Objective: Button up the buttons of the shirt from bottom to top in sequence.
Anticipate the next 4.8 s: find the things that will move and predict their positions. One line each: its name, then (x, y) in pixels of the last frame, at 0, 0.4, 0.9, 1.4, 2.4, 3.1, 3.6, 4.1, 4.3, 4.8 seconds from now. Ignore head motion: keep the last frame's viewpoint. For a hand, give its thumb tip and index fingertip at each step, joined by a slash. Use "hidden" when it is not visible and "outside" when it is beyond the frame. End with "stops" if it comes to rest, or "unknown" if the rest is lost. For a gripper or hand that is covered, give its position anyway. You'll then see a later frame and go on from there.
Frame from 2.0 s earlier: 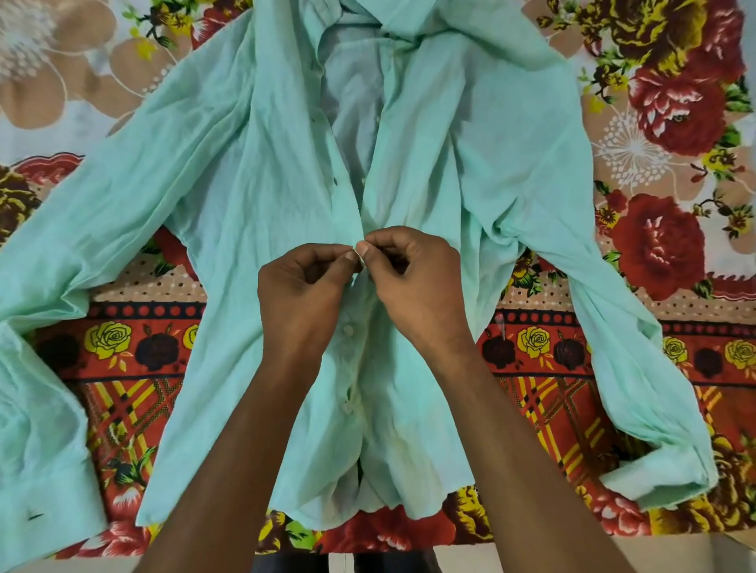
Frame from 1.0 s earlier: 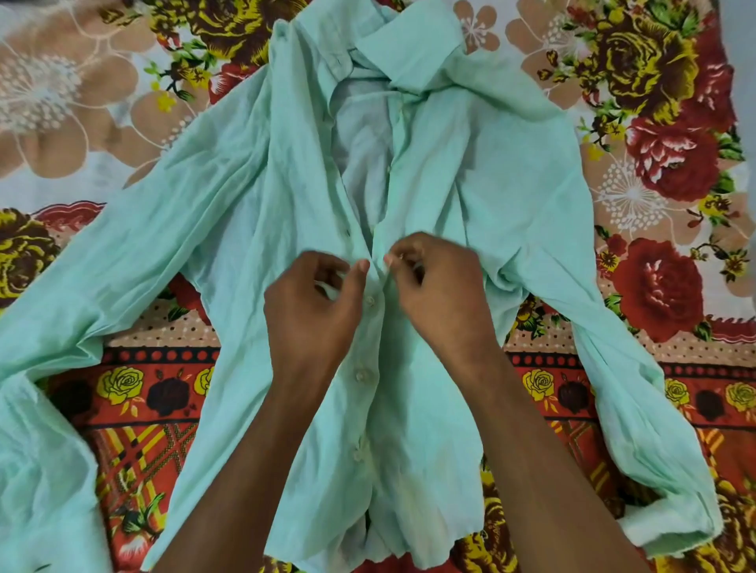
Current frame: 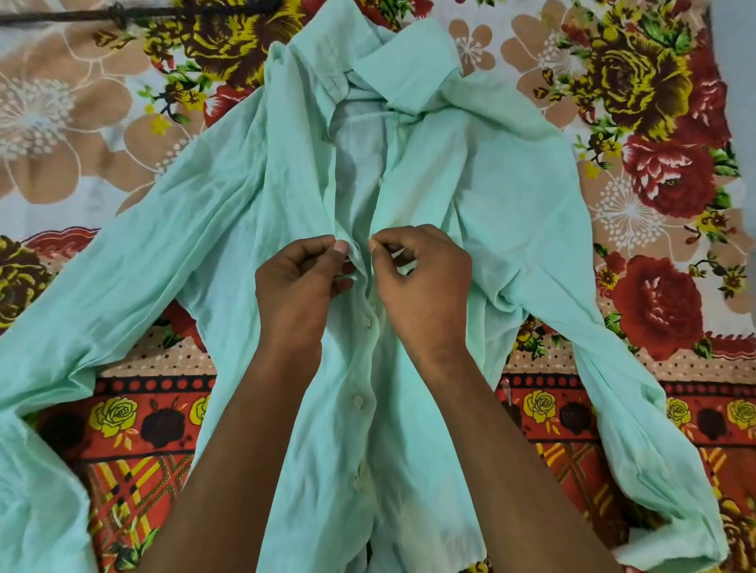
left hand: (342, 247)/(343, 246) (344, 258)/(335, 229) (354, 254)/(331, 228) (360, 247)/(322, 234) (328, 177)/(331, 182) (359, 172)/(360, 177) (360, 190)/(366, 179) (367, 187)/(363, 190) (361, 188)/(367, 186) (376, 111)/(350, 115)
right hand: (378, 241)/(373, 242) (373, 244)/(367, 246) (377, 247)/(367, 249) (385, 236)/(375, 245) (385, 181)/(387, 189) (382, 175)/(378, 172) (381, 177)/(374, 175) (386, 179)/(375, 182) (386, 177)/(377, 185) (387, 124)/(385, 127)

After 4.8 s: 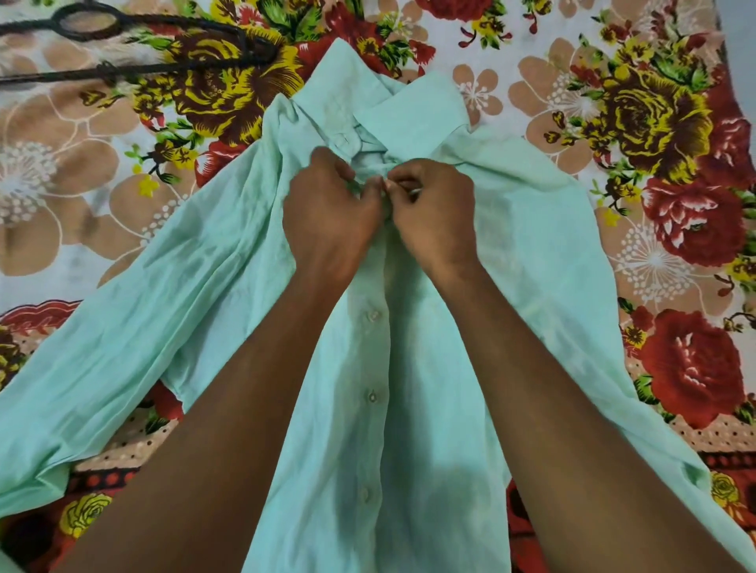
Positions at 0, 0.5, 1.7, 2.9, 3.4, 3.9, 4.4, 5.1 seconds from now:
mint green button-up shirt: (372, 396) (372, 392) (373, 393) (302, 413) (245, 567) (257, 545) (271, 496) (284, 483)
left hand: (378, 171)/(350, 174) (358, 173)/(364, 180) (369, 197)/(363, 198) outside outside outside outside outside
right hand: (390, 181)/(387, 183) (394, 186)/(386, 181) (382, 191)/(375, 189) (42, 548)/outside outside outside outside outside

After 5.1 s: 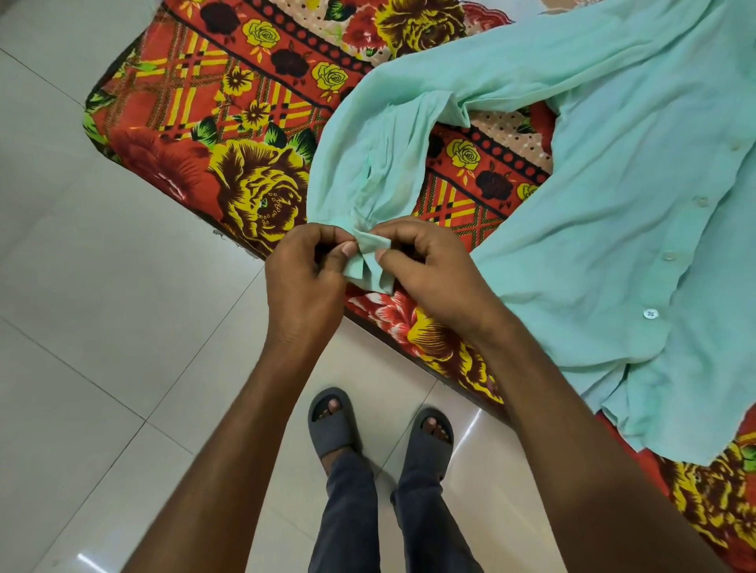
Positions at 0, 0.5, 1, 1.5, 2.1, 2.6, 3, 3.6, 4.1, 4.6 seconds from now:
mint green button-up shirt: (726, 154) (733, 154) (734, 156) (735, 183) (735, 183) outside outside outside outside outside
left hand: (344, 240)/(347, 237) (344, 235)/(351, 234) (349, 245)/(347, 237) (376, 253)/(395, 203) outside outside outside outside outside outside
right hand: (385, 250)/(363, 246) (369, 245)/(369, 241) (373, 243)/(370, 250) (486, 229)/(481, 233) outside outside outside outside outside outside

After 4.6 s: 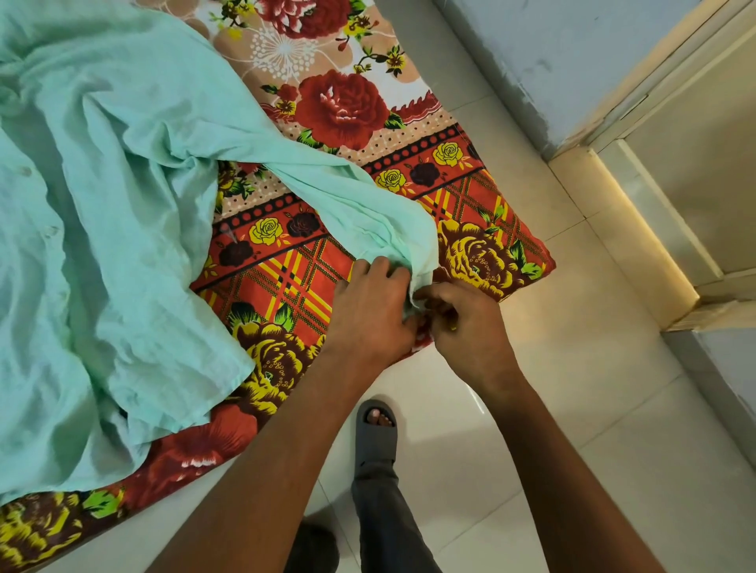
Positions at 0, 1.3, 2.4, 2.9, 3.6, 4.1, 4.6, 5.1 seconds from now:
mint green button-up shirt: (43, 213) (62, 209) (70, 209) (71, 212) (69, 216) (66, 218) (57, 223) (109, 203)
left hand: (417, 309)/(402, 285) (401, 281)/(409, 270) (396, 276)/(405, 276) (407, 293)/(409, 277) (390, 284)/(398, 273) (402, 287)/(404, 284) (402, 263)/(394, 288) (138, 217)/(130, 196)
right hand: (439, 322)/(416, 294) (428, 296)/(420, 280) (421, 294)/(431, 287) (425, 291)/(442, 290) (422, 290)/(418, 277) (422, 298)/(427, 291) (449, 300)/(425, 278) (194, 237)/(194, 179)

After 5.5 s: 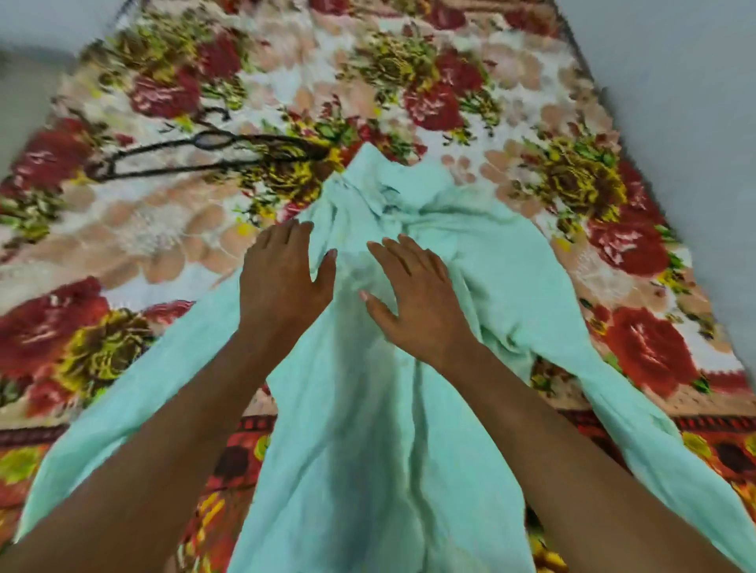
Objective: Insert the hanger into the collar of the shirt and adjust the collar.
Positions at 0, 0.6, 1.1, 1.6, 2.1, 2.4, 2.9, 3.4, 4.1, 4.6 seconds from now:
mint green button-up shirt: (396, 372) (396, 372) (396, 372) (396, 372) (397, 340) (404, 343) (408, 313) (403, 290) (397, 310) (400, 309)
black plastic hanger: (214, 151) (214, 151) (212, 147) (275, 89) (429, 136) (469, 153) (417, 154) (393, 173) (351, 170) (349, 166)
left hand: (328, 252)/(304, 231) (258, 195)/(225, 175) (255, 201)/(223, 178) (258, 193)/(228, 173) (397, 205)/(364, 196) (354, 194)/(353, 204) (388, 153)/(383, 161) (380, 133)/(374, 135) (367, 144)/(370, 144) (365, 157)/(361, 159)
right hand: (367, 290)/(376, 245) (249, 167)/(251, 146) (239, 168)/(237, 133) (304, 125)/(306, 76) (453, 181)/(465, 125) (509, 190)/(509, 132) (455, 181)/(444, 121) (428, 193)/(405, 146) (383, 194)/(419, 185) (439, 175)/(440, 180)

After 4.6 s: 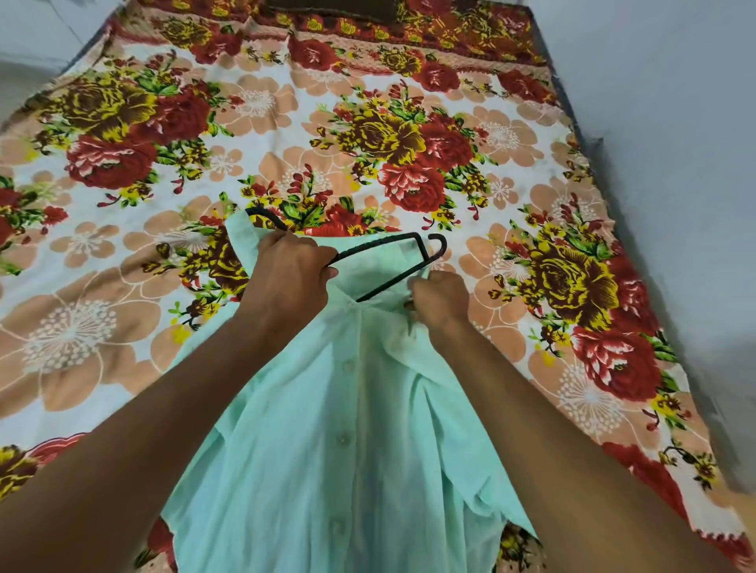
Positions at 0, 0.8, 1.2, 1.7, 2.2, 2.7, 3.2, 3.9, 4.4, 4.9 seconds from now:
mint green button-up shirt: (348, 482) (368, 477) (361, 477) (355, 480) (350, 482) hidden hidden hidden hidden hidden
black plastic hanger: (305, 281) (320, 276) (341, 290) (331, 311) (342, 295) hidden hidden hidden hidden hidden
left hand: (325, 270)/(318, 275) (329, 280)/(340, 290) (352, 286)/(358, 292) (259, 299)/(245, 255) (250, 283)/(249, 267) unknown
right hand: (413, 287)/(413, 294) (470, 259)/(471, 282) (431, 296)/(417, 296) (397, 307)/(407, 301) (414, 317)/(417, 290) unknown

